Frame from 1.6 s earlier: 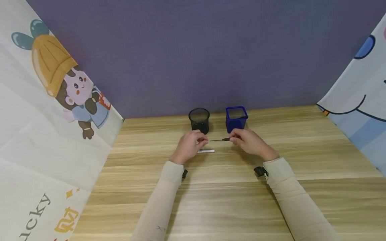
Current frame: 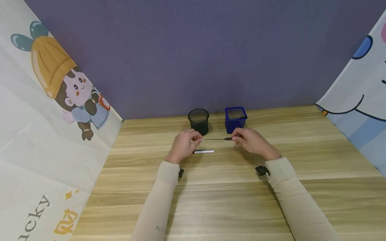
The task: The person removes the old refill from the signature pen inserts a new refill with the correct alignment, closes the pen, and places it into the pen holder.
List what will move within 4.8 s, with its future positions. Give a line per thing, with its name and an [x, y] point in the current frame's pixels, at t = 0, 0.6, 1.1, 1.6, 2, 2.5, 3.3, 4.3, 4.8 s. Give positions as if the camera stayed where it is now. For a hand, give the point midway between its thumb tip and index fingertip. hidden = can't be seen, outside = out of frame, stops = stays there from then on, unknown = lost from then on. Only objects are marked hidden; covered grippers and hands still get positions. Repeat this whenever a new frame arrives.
thin pen refill: [214, 139] [212, 138] [211, 138] [208, 139] [207, 141] [205, 143] stops
left hand: [204, 140] [202, 140] [201, 139] [198, 141] [197, 143] [195, 144] [195, 145] [196, 136] [200, 116]

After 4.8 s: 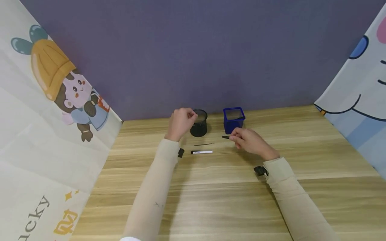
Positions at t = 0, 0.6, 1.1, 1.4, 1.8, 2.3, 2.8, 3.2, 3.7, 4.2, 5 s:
thin pen refill: hidden hidden hidden hidden hidden hidden [197, 121] [194, 123] [194, 122] [197, 128] [205, 138]
left hand: [198, 117] [201, 120] [201, 121] [200, 121] [200, 119] [198, 119] [193, 120] [191, 122] [187, 124] [189, 132] [195, 140]

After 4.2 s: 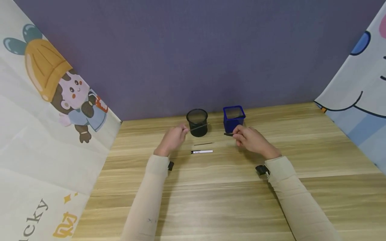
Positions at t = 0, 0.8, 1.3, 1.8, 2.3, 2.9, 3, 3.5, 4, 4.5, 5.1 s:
thin pen refill: [197, 128] [205, 138] [206, 139] [206, 137] [207, 137] [209, 138] [209, 138] [210, 138] stops
left hand: [189, 132] [195, 140] [196, 140] [197, 139] [198, 139] [199, 139] [199, 139] [201, 140] [202, 140] stops

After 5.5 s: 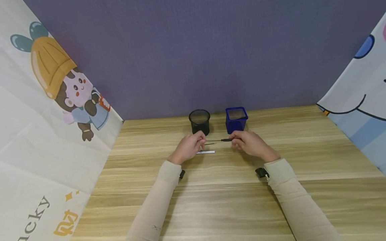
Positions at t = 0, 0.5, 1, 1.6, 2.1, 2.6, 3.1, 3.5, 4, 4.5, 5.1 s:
left hand: [207, 142] [208, 142] [208, 142] [209, 143] [210, 143] [210, 143] [209, 141] [207, 147] [206, 152] stops

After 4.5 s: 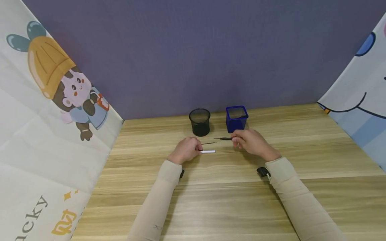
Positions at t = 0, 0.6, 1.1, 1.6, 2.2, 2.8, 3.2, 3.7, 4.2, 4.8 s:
white pen barrel: [206, 152] [205, 151] [204, 145] [202, 142] [203, 141] [205, 142] [206, 142] [207, 142] stops
left hand: [203, 153] [203, 154] [202, 148] [200, 144] [200, 143] [203, 143] [204, 143] [205, 144] stops

